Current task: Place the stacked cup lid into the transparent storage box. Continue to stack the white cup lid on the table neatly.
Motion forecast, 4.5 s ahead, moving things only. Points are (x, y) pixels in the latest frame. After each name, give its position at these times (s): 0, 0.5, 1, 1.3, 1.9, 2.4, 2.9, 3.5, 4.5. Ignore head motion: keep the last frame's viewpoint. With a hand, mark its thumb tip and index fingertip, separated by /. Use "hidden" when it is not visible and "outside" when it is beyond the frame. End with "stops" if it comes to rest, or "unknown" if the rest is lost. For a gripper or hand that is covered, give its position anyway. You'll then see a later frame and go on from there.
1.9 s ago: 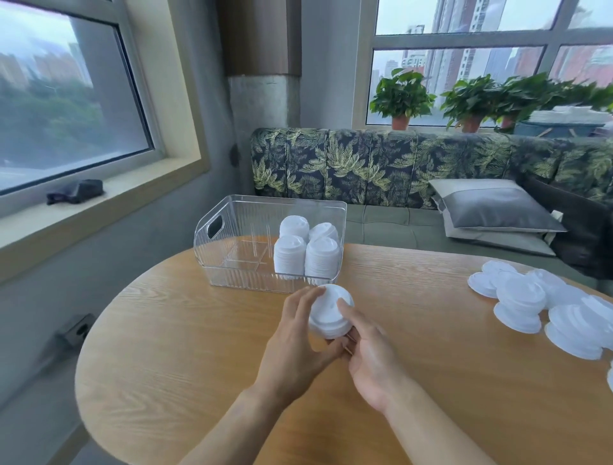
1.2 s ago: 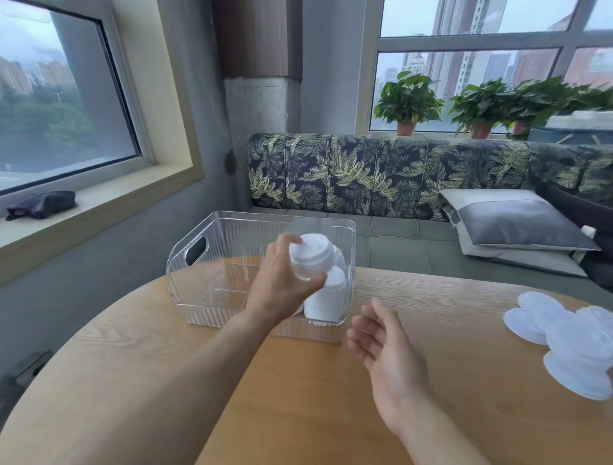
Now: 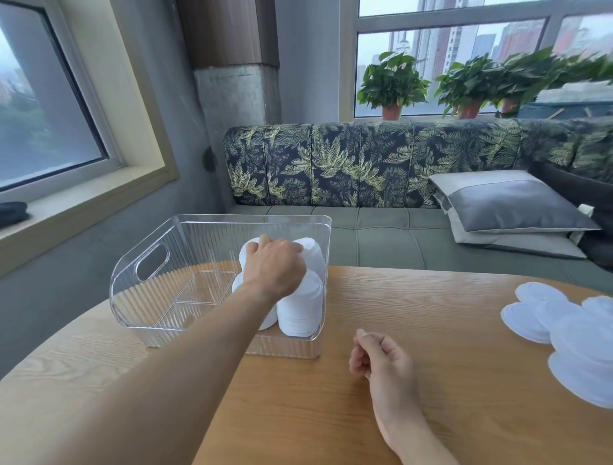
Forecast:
stack of white cup lids: (583, 380) (583, 380) (583, 380) (583, 380) (583, 380) (587, 376) (563, 391) outside outside
left hand: (287, 255)/(298, 253) (305, 224)/(320, 238) outside (563, 463)/outside outside/(557, 318) (612, 374)/(573, 317) outside/(557, 367) outside/(482, 456) outside
right hand: (358, 334)/(352, 350) (414, 382)/(411, 402) outside outside outside outside outside/(610, 396) outside outside

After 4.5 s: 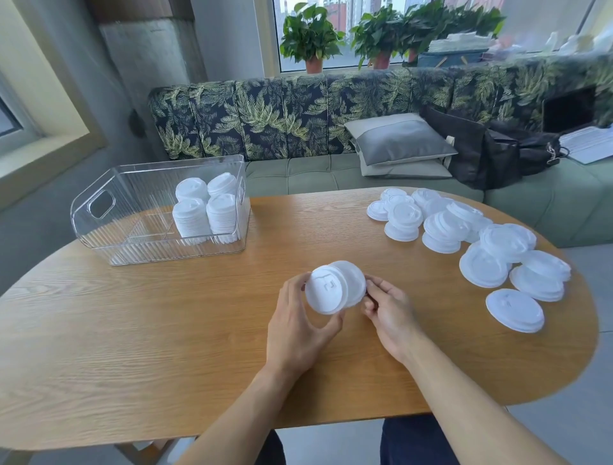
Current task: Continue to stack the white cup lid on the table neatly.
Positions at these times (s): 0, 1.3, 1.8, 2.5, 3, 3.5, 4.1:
stack of white cup lids: (328, 289) (337, 299) (333, 292) (329, 292) (325, 286) (343, 263) (360, 229)
left hand: (342, 314)/(311, 276) (344, 327)/(324, 279) (336, 304)/(318, 272) (313, 287)/(312, 285) (309, 286)/(305, 285) (329, 263)/(326, 263) (348, 227)/(346, 228)
right hand: (364, 282)/(352, 278) (354, 277)/(346, 284) (344, 288)/(345, 278) (339, 291)/(341, 279) (334, 292)/(339, 280) (380, 261)/(384, 248) (393, 216)/(418, 200)

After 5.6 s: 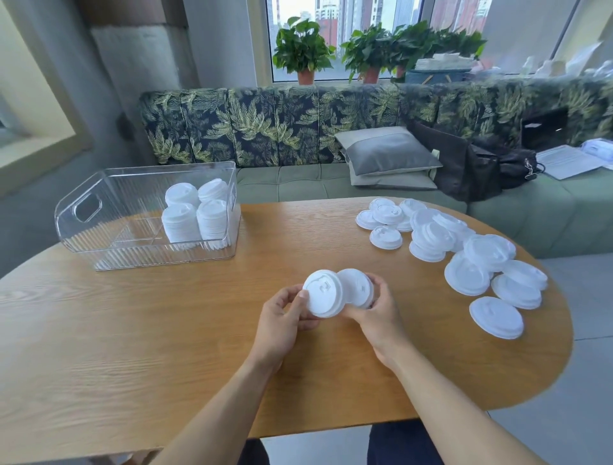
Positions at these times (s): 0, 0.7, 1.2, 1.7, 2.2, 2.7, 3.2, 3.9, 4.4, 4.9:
stack of white cup lids: (323, 293) (325, 296) (334, 300) (337, 303) (330, 295) (327, 288) (337, 260) (346, 230) (336, 252) (320, 275)
stack of white cup lids: (353, 289) (347, 295) (342, 299) hidden hidden hidden hidden hidden hidden hidden
stack of white cup lids: (386, 238) (386, 238) (386, 238) (386, 238) (386, 238) (386, 238) (386, 238) (383, 236) (374, 252) (351, 268)
left hand: (304, 291)/(310, 290) (305, 291)/(307, 287) (313, 295)/(316, 291) (324, 300)/(321, 291) (323, 297)/(314, 291) (317, 293)/(310, 290) (327, 265)/(322, 264) (336, 234)/(334, 236) (325, 258)/(322, 260) (311, 285)/(308, 283)
right hand: (329, 309)/(357, 276) (347, 313)/(334, 285) (363, 271)/(328, 286) (331, 310)/(328, 288) (348, 286)/(338, 283) (350, 282)/(344, 281) (376, 260)/(383, 245) (372, 235)/(393, 229) (361, 242)/(384, 245) (359, 267)/(347, 271)

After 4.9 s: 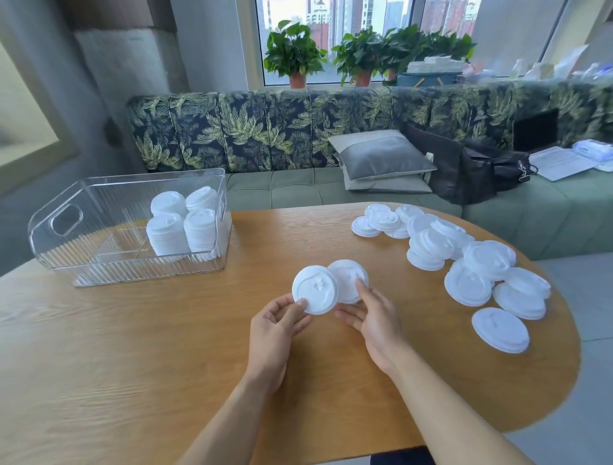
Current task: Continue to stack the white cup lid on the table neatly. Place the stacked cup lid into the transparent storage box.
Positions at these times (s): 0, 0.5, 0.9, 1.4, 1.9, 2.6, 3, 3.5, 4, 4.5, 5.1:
stack of white cup lids: (315, 290) (318, 292) (323, 294) (319, 297) (321, 300) (322, 310) (285, 299) (210, 321) (149, 246) (158, 217) (166, 221)
stack of white cup lids: (348, 281) (342, 283) (336, 290) hidden hidden hidden hidden hidden hidden hidden hidden
left hand: (305, 300)/(302, 298) (305, 299)/(306, 296) (307, 300)/(310, 293) (300, 302)/(302, 296) (305, 299)/(302, 297) (306, 299)/(301, 299) (306, 329)/(263, 285) (211, 351)/(193, 307) (161, 264)/(133, 241) (165, 226)/(144, 211) (174, 230)/(157, 212)
right hand: (356, 280)/(343, 284) (359, 282)/(341, 281) (351, 286)/(332, 289) (343, 282)/(321, 291) (334, 284)/(327, 302) (332, 290)/(328, 301) (297, 300)/(298, 305) (223, 311)/(214, 315) (194, 278)/(191, 285) (212, 275)/(211, 282) (213, 279)/(212, 285)

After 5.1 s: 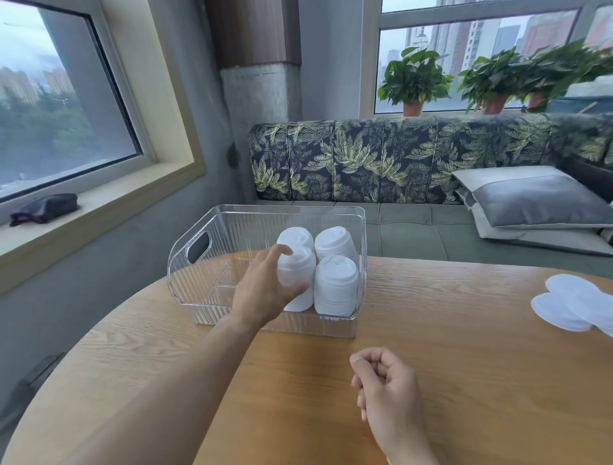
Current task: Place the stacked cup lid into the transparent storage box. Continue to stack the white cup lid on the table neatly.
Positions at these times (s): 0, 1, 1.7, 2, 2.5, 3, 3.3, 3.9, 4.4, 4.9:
stack of white cup lids: (594, 307) (594, 307) (594, 307) (594, 307) (589, 304) (522, 356) (529, 419) outside (538, 463) (493, 387)
left hand: (306, 280)/(290, 254) (420, 448)/outside outside/(594, 370) outside/(591, 294) outside/(570, 278) (561, 390)/(511, 329) outside/(518, 389) outside/(500, 419) outside/(520, 421) (521, 430)/(476, 358)
right hand: (352, 359)/(352, 369) (522, 444)/(528, 460) outside outside outside outside (579, 435)/(570, 434) outside/(568, 456) (590, 460)/(567, 455) (585, 393)/(589, 366)

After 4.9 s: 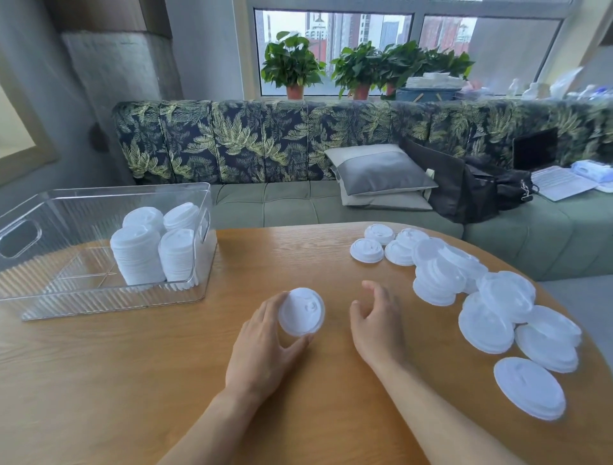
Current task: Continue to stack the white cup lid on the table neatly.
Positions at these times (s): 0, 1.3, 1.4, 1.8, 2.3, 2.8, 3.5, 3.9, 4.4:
stack of white cup lids: (301, 312) (299, 308) (299, 318) (304, 333) (316, 336) (315, 336) (307, 338) (308, 336) (308, 325)
stack of white cup lids: (366, 250) (346, 309) (348, 319) (339, 328) (330, 331) hidden hidden hidden hidden
left hand: (311, 335)/(286, 292) (313, 333)/(282, 288) (314, 344)/(283, 296) (320, 361)/(290, 312) (325, 366)/(302, 313) (319, 369)/(302, 316) (287, 322)/(290, 330) (290, 325)/(288, 335) (323, 353)/(295, 299)
right hand: (357, 300)/(363, 282) (330, 320)/(354, 286) (327, 330)/(345, 299) (349, 321)/(343, 311) (345, 330)/(345, 309) (339, 328)/(333, 312) (322, 325)/(319, 314) (324, 324)/(322, 315) (327, 316)/(326, 308)

